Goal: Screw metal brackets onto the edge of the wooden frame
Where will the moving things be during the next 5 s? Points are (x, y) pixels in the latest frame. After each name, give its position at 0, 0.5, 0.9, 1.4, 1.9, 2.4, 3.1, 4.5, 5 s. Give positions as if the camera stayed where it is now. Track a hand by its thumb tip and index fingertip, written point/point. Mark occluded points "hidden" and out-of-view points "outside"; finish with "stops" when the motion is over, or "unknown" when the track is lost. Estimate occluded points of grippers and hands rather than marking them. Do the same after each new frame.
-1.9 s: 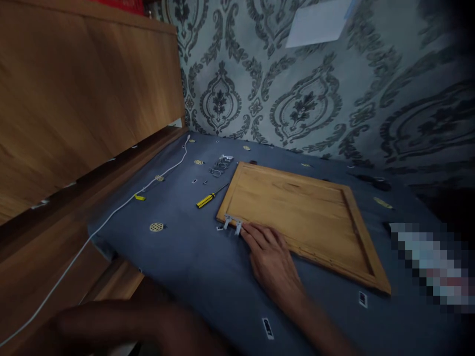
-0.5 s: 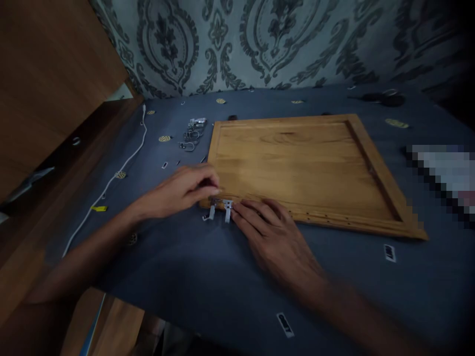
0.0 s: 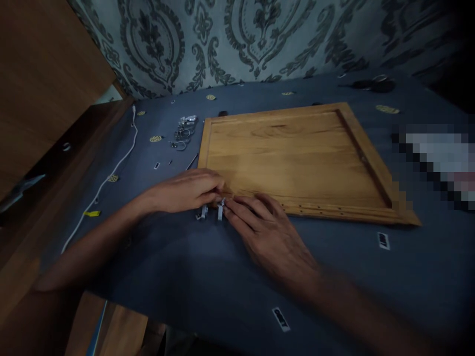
yellow and black screwdriver: (192, 163) (192, 163) (192, 163) (192, 163) (192, 163) (178, 179) (135, 130) (203, 188) (207, 188)
left hand: (217, 196)/(212, 199) (218, 196)/(212, 200) (225, 198)/(213, 194) (216, 173)/(202, 177) (157, 158)/(158, 160) (185, 185)/(174, 183) (129, 95)/(136, 107) (206, 171)/(202, 167) (207, 173)/(203, 168)

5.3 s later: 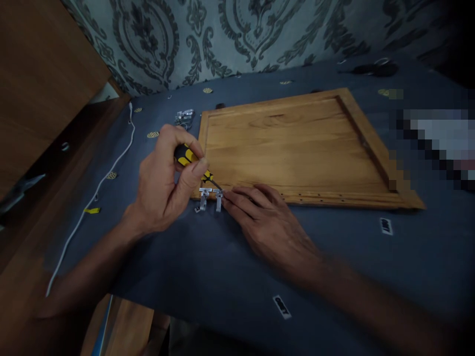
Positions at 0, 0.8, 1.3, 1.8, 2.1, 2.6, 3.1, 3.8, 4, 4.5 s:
left hand: (202, 160)/(201, 156) (202, 162)/(200, 157) (202, 160)/(200, 156) (205, 163)/(200, 159) (209, 162)/(195, 144) (212, 157)/(202, 138) (211, 149)/(209, 129) (203, 148)/(207, 129) (202, 150)/(210, 126) (201, 152)/(203, 126)
right hand: (237, 213)/(218, 205) (236, 213)/(218, 203) (236, 212)/(220, 204) (236, 213)/(220, 203) (236, 213)/(219, 203) (242, 212)/(219, 203) (243, 213)/(218, 204) stops

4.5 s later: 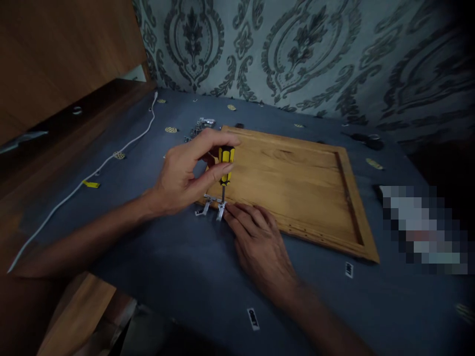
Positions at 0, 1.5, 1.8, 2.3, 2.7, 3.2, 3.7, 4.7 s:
yellow and black screwdriver: (226, 169) (238, 169) (239, 175) (239, 176) (239, 176) (240, 173) (238, 175) (235, 174)
left hand: (232, 166)/(244, 147) (245, 165)/(260, 145) (248, 168)/(261, 154) (246, 170)/(265, 159) (255, 179)/(266, 164) (249, 176)/(258, 154) (250, 175)/(260, 159) (247, 170)/(257, 158)

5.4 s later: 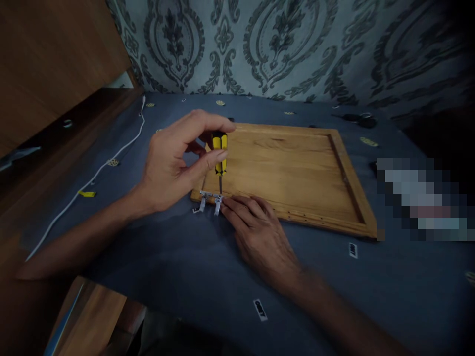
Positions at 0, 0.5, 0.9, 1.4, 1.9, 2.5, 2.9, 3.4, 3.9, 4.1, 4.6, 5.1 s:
left hand: (228, 152)/(233, 132) (228, 154)/(236, 137) (231, 158)/(238, 141) (229, 158)/(247, 141) (229, 159)/(248, 148) (231, 160)/(253, 148) (234, 163)/(245, 151) (233, 162)/(241, 151) (223, 158)/(241, 144) (230, 162)/(250, 149) (229, 158)/(239, 138) (229, 157)/(239, 140)

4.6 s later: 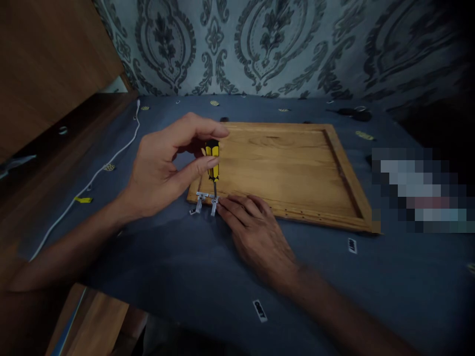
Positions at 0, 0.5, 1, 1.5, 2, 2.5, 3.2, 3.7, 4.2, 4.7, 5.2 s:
left hand: (219, 159)/(227, 138) (218, 158)/(226, 140) (218, 155)/(224, 140) (220, 159)/(227, 148) (221, 160)/(231, 150) (224, 166)/(237, 157) (231, 169)/(230, 149) (226, 164)/(233, 154) (228, 167)/(234, 159) (228, 168)/(239, 158) (222, 162)/(232, 150)

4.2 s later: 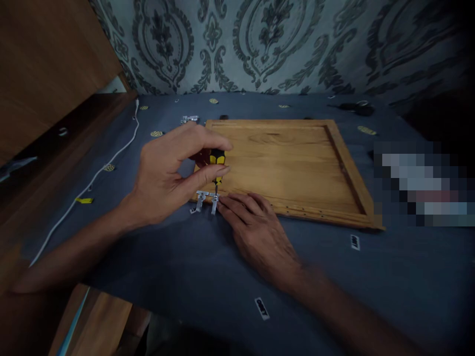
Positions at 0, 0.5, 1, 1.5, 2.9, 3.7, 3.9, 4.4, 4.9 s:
yellow and black screwdriver: (217, 170) (219, 170) (216, 168) (219, 170) (218, 170) (201, 149) (203, 154) (213, 167) (214, 170)
left hand: (228, 164)/(233, 157) (228, 166)/(238, 156) (221, 160)/(231, 147) (222, 162)/(240, 152) (227, 168)/(230, 155) (198, 132)/(202, 116) (207, 140)/(208, 128) (221, 161)/(228, 154) (227, 166)/(228, 158)

